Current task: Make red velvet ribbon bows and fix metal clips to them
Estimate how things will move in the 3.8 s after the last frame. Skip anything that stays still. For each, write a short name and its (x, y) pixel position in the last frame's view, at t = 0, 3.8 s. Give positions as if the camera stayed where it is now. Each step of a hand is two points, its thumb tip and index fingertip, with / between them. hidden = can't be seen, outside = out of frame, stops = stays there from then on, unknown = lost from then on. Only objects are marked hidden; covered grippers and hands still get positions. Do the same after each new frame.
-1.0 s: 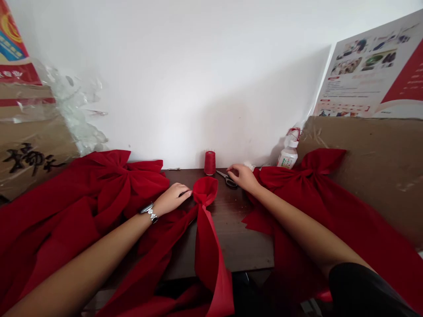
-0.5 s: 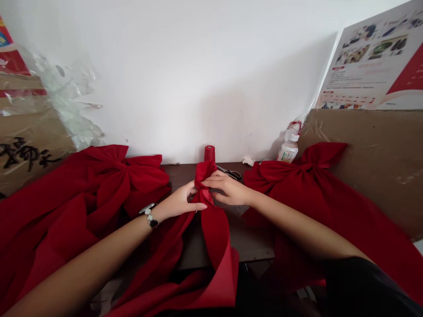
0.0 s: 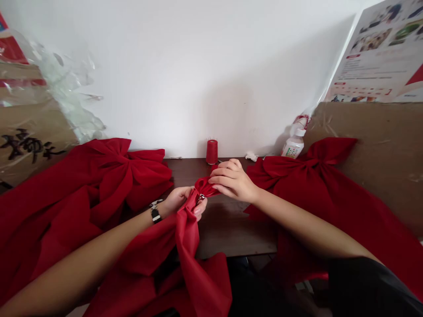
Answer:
red velvet ribbon bow with metal clip: (193, 207) (265, 224)
left hand: (198, 197)/(196, 207) (224, 218)/(239, 203)
right hand: (213, 187)/(208, 182) (262, 308)/(227, 244)

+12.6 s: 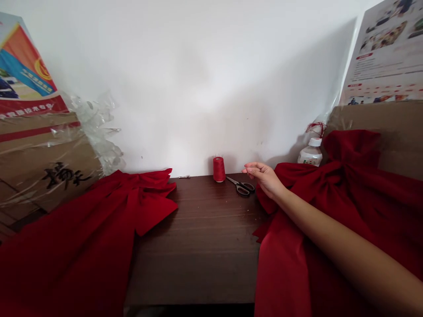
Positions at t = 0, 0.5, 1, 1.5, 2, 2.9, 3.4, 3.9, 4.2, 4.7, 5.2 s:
red velvet ribbon bow with metal clip: hidden hidden hidden (208, 215) (221, 228) (221, 228) (221, 228) (221, 223) stops
right hand: (246, 169)/(245, 167) (248, 167)/(247, 164) (242, 169)/(241, 165) (246, 160)/(242, 156) (231, 175)/(231, 175) (223, 200)/(223, 186) (223, 203)/(220, 191) (230, 200)/(223, 202) (231, 203)/(224, 205) (228, 206)/(226, 209) (226, 196)/(228, 199)

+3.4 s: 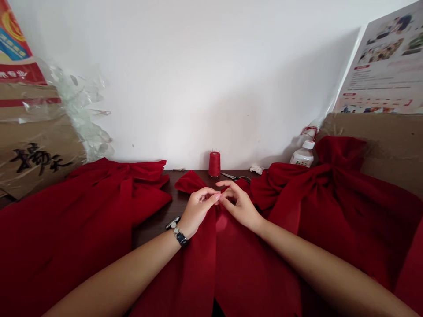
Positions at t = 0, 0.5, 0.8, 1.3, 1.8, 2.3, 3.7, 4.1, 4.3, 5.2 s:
left hand: (220, 195)/(221, 198) (223, 202)/(224, 206) (222, 202)/(223, 206) (223, 202)/(223, 208) (217, 197)/(222, 187) (220, 200)/(225, 203) (221, 200)/(221, 204) (218, 192)/(215, 195) (219, 193)/(216, 195) (218, 196)/(213, 187)
right hand: (219, 198)/(217, 186) (226, 194)/(219, 197) (227, 198)/(220, 200) (225, 201)/(222, 204) (223, 190)/(225, 193) (220, 195)/(222, 197) (219, 196)/(222, 199) (221, 195)/(221, 198) (221, 198)/(220, 199) (222, 199)/(220, 200)

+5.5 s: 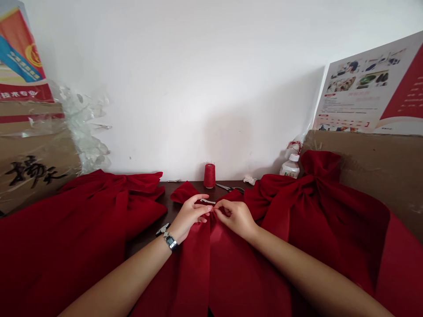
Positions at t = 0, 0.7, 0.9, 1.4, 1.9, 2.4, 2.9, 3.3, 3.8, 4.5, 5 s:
left hand: (212, 206)/(209, 197) (208, 203)/(207, 195) (207, 204)/(207, 195) (206, 203)/(205, 196) (203, 201)/(201, 197) (203, 201)/(201, 197) (203, 201)/(201, 196) (211, 203)/(206, 200) (214, 205)/(208, 203) (215, 207)/(210, 207) (215, 206)/(210, 206)
right hand: (217, 210)/(214, 211) (215, 209)/(211, 207) (216, 210)/(208, 206) (216, 211)/(205, 203) (218, 212)/(205, 199) (219, 216)/(205, 200) (223, 215)/(206, 200) (227, 203)/(218, 191) (214, 208)/(218, 206) stops

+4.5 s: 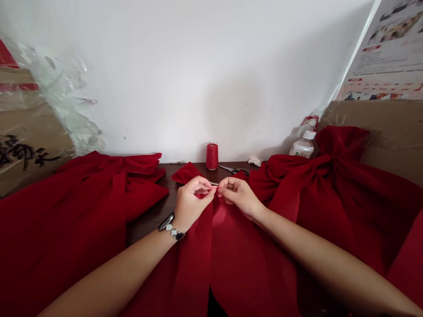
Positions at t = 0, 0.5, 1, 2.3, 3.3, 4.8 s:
left hand: (217, 190)/(211, 190) (217, 189)/(211, 189) (217, 190)/(211, 190) (208, 181)/(207, 181) (220, 198)/(209, 200) (220, 202)/(223, 205)
right hand: (216, 190)/(220, 190) (217, 190)/(221, 189) (218, 190)/(221, 190) (219, 186)/(223, 188) (219, 195)/(213, 196) (219, 194)/(219, 199)

